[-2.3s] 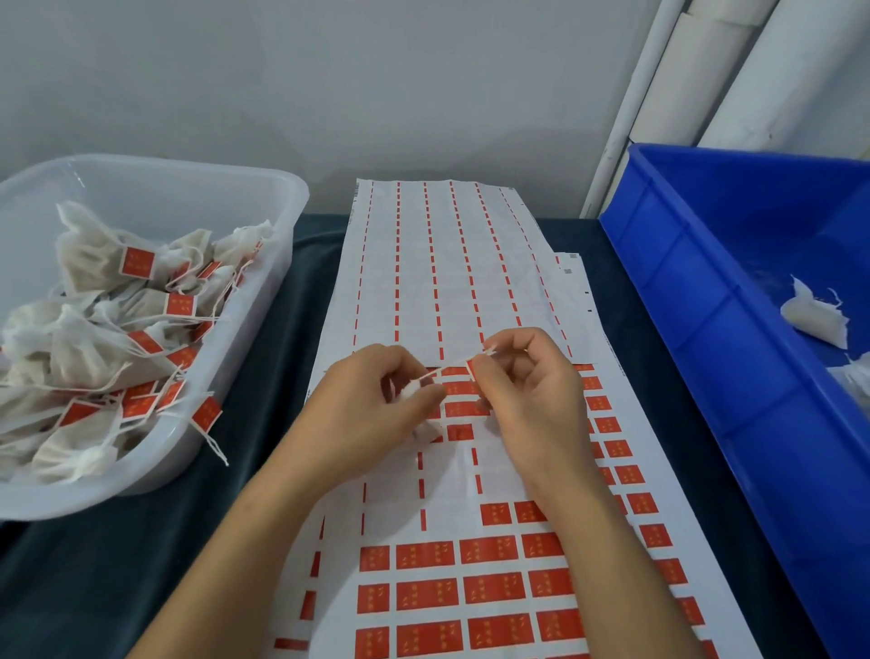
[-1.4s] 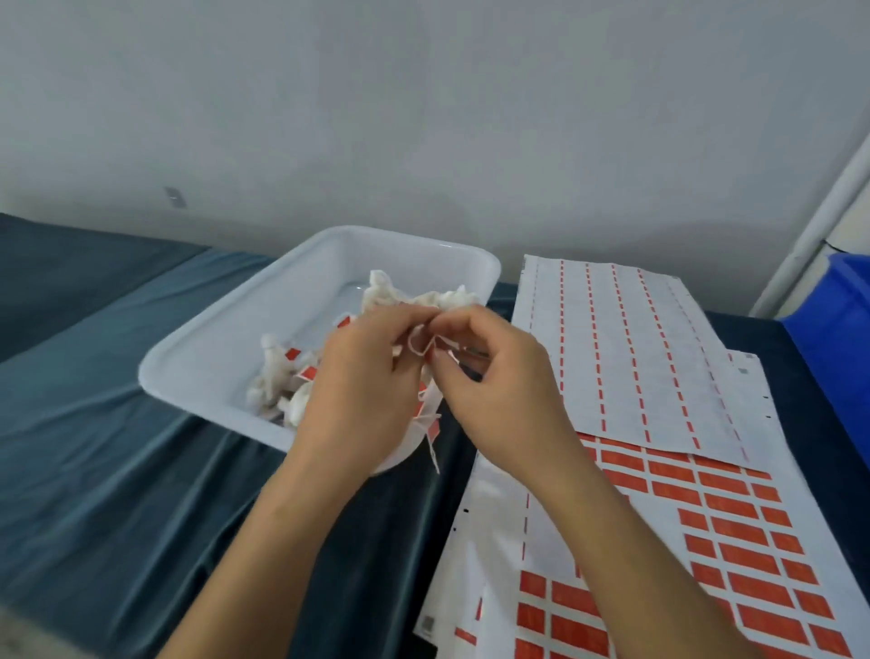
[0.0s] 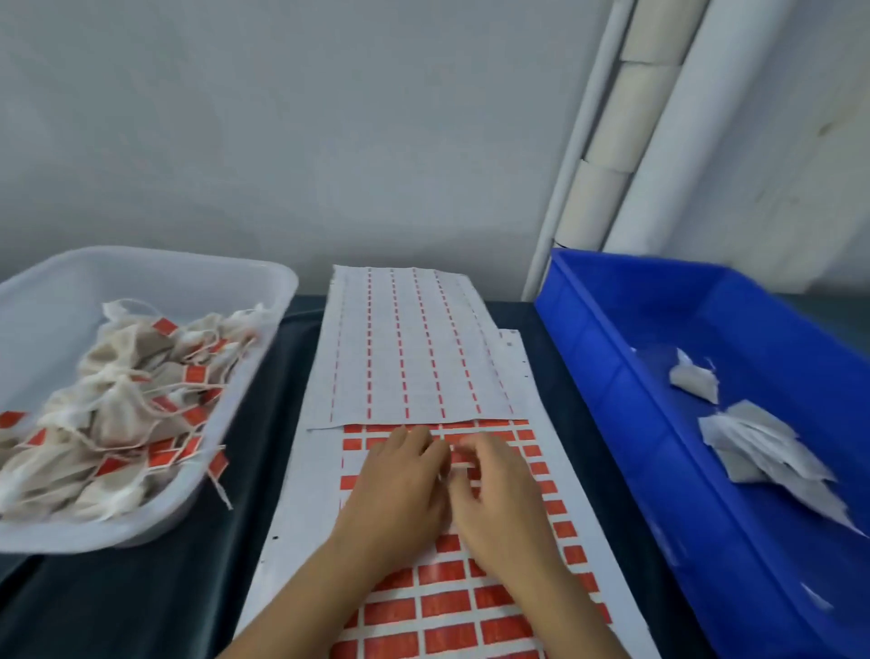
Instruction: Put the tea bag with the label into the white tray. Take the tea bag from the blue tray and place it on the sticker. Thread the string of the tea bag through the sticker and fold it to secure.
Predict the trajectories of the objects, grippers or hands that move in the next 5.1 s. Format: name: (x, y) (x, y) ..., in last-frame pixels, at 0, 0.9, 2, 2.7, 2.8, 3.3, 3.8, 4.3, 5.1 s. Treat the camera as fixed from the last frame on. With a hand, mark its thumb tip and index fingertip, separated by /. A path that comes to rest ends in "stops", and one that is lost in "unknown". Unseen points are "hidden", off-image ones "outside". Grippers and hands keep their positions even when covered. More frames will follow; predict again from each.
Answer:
white tea bag with string: (756, 435) (756, 435) (728, 434) (665, 351) (666, 322) (426, 364) (390, 424) (392, 437) (411, 442)
left hand: (455, 466)/(454, 469) (453, 468)/(451, 469) (613, 544)/(608, 496) (585, 515)/(594, 475) (561, 490)/(565, 453) (418, 383)/(401, 364) (404, 400)/(389, 421) (407, 411)/(400, 414) (430, 412)/(427, 444)
right hand: (451, 460)/(449, 445) (442, 475)/(445, 454) (731, 443)/(742, 423) (728, 346)/(721, 346) (726, 320)/(718, 327) (448, 358)/(444, 366) (416, 397)/(414, 379) (435, 384)/(427, 385) (498, 362)/(482, 384)

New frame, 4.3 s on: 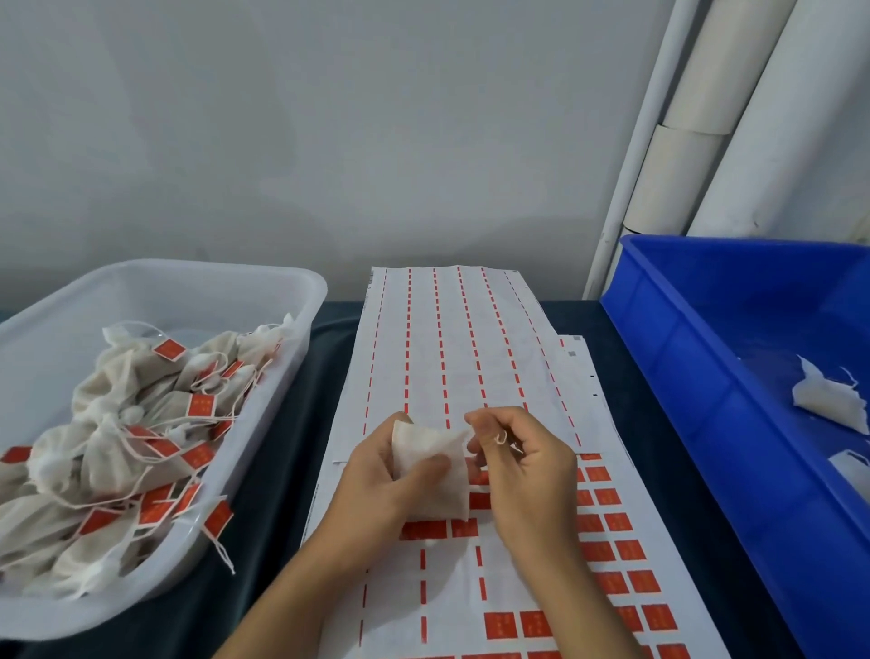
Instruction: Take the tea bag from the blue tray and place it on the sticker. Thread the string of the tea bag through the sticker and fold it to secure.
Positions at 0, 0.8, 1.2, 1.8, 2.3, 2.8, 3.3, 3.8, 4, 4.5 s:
white tea bag with string: (432, 469) (463, 475) (474, 439) (462, 453) (479, 466) (445, 443) (463, 461) stops
left hand: (446, 449)/(437, 453) (474, 455)/(472, 492) (482, 420)/(480, 452) (463, 423)/(482, 457) (487, 441)/(499, 468) (448, 408)/(475, 410) (490, 450)/(494, 466) (487, 455)/(488, 461) (484, 456)/(481, 459) (489, 443)/(487, 446)
right hand: (480, 416)/(469, 417) (562, 388)/(541, 415) (584, 385)/(564, 385) (488, 410)/(484, 420) (517, 400)/(511, 414) (480, 418)/(474, 432) (488, 415)/(486, 418) (486, 416)/(486, 431) (487, 416)/(486, 434) (491, 416)/(480, 429)

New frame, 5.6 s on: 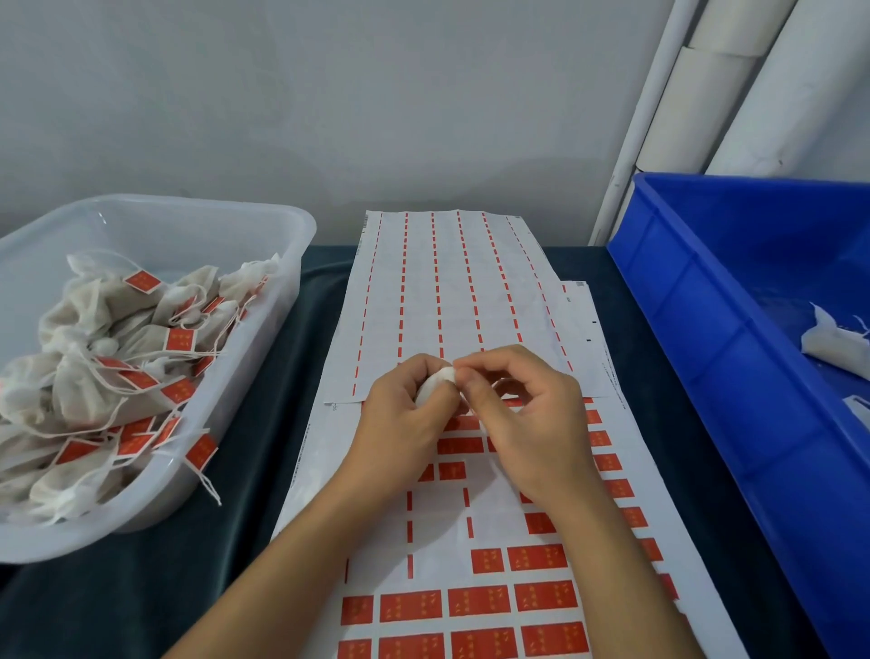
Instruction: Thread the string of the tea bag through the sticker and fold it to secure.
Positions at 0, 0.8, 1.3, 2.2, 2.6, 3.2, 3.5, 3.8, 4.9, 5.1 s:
white tea bag with string: (436, 389) (440, 388) (444, 390) (454, 407) (457, 408) (448, 413) (442, 443) (405, 419) (421, 424) (417, 422)
left hand: (457, 371)/(470, 388) (455, 364)/(472, 394) (459, 365)/(469, 397) (475, 382)/(495, 388) (481, 378)/(489, 410) (467, 387)/(479, 397) (465, 379)/(468, 398) (420, 354)/(424, 370) (428, 370)/(439, 385) (422, 366)/(433, 380)
right hand: (465, 367)/(463, 358) (464, 381)/(460, 361) (466, 376)/(467, 367) (523, 347)/(519, 345) (520, 354)/(524, 351) (523, 360)/(519, 354) (497, 362)/(499, 350) (483, 378)/(499, 382) (432, 439)/(465, 438) (436, 437)/(465, 438)

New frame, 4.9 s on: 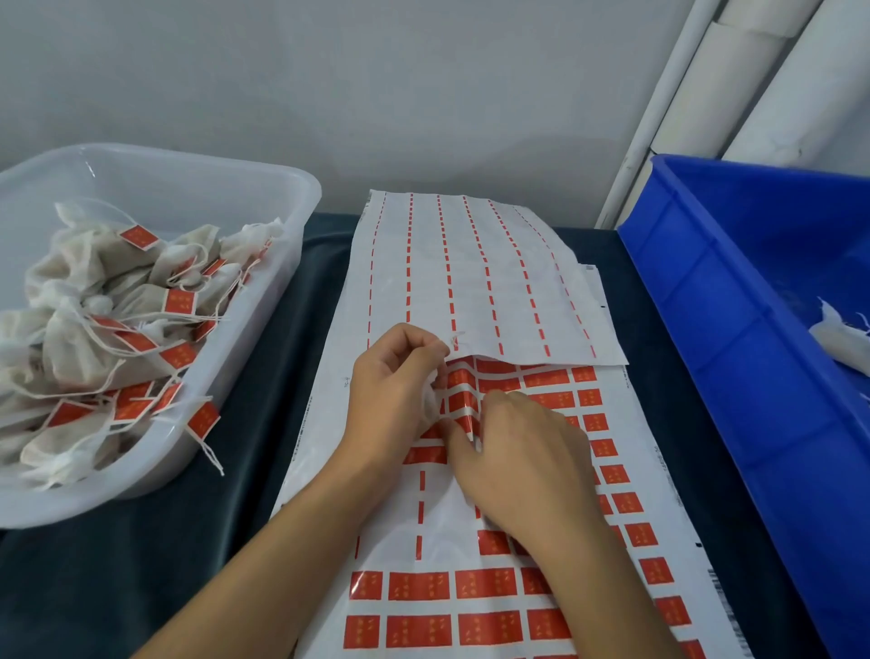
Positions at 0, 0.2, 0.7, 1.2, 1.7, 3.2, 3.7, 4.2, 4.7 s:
small red sticker: hidden hidden hidden hidden hidden (488, 428) (495, 417) (527, 357) (520, 328)
left hand: (438, 346)/(449, 362) (431, 341)/(443, 357) (432, 341)/(445, 352) (427, 340)/(437, 355) (420, 335)/(430, 348) (423, 339)/(436, 353) (420, 339)/(431, 352) (432, 333)/(443, 350) (455, 337)/(462, 356)
right hand: (438, 416)/(470, 417) (442, 415)/(471, 417) (443, 410)/(462, 397) (447, 407)/(468, 413) (446, 416)/(481, 390) (468, 418)/(483, 423) (490, 403)/(495, 418) (536, 356)/(517, 357) (528, 347)/(510, 344)

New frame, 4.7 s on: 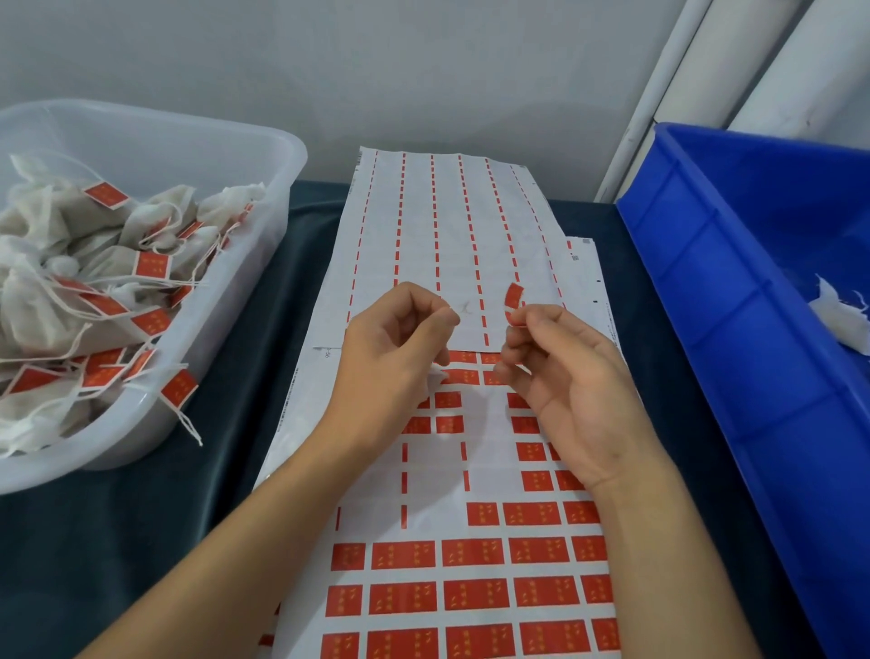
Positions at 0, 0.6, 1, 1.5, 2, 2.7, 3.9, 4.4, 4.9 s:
white tea bag with string: (431, 379) hidden hidden hidden hidden (433, 400) (437, 400) hidden hidden
small red sticker: (514, 298) (522, 314) (503, 319) (494, 324) (485, 327) (473, 325) (472, 326) (489, 328) (475, 329)
left hand: (446, 307)/(454, 326) (466, 318)/(476, 339) (471, 320)/(494, 338) (473, 321)/(493, 340) (468, 321)/(486, 341) (459, 317)/(474, 342) (469, 327)/(472, 344) (471, 326)/(471, 320) (474, 336)/(475, 318)
right hand: (521, 318)/(504, 314) (518, 319)/(504, 311) (502, 320)/(486, 320) (498, 323)/(483, 320) (491, 324)/(484, 320) (500, 327)/(472, 309) (483, 330)/(473, 333) (497, 325)/(489, 332) (488, 331)/(484, 328)

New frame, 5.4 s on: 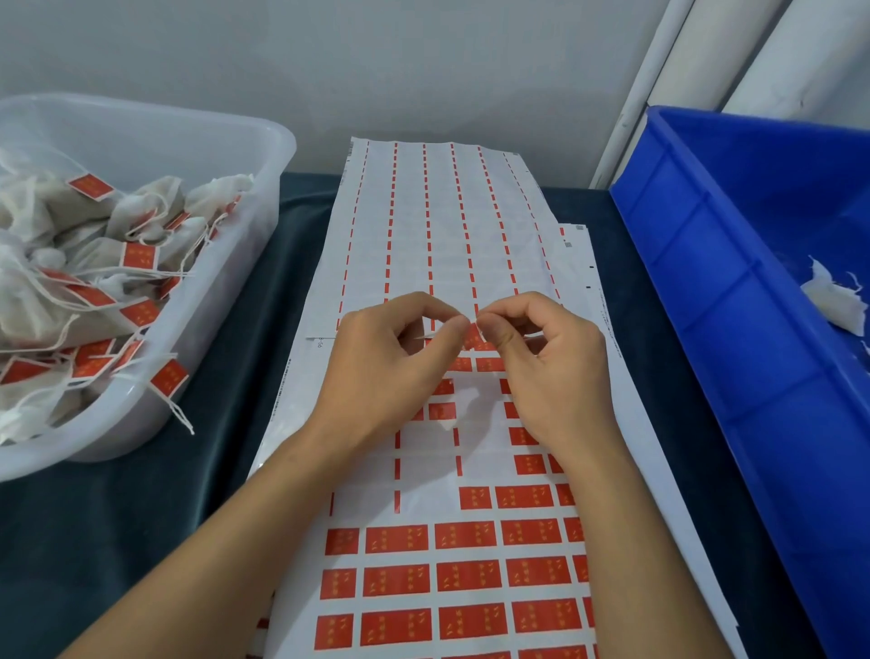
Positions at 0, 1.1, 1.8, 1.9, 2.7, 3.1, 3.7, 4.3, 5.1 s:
small red sticker: (473, 333) (466, 341) (465, 340) (465, 340) (461, 339) (461, 341) (465, 338) (464, 341) (462, 347)
left hand: (465, 313)/(463, 317) (459, 322)/(464, 334) (459, 323)/(463, 336) (459, 323)/(463, 336) (453, 324)/(460, 337) (451, 324)/(458, 335) (449, 320)/(455, 335) (440, 322)/(454, 336) (446, 329)/(457, 344)
right hand: (482, 313)/(480, 312) (487, 308)/(477, 314) (484, 311)/(477, 317) (484, 312)/(477, 317) (459, 337)/(463, 303) (454, 344)/(460, 304) (481, 319)/(468, 320) (472, 320)/(471, 325) (467, 330)/(464, 334)

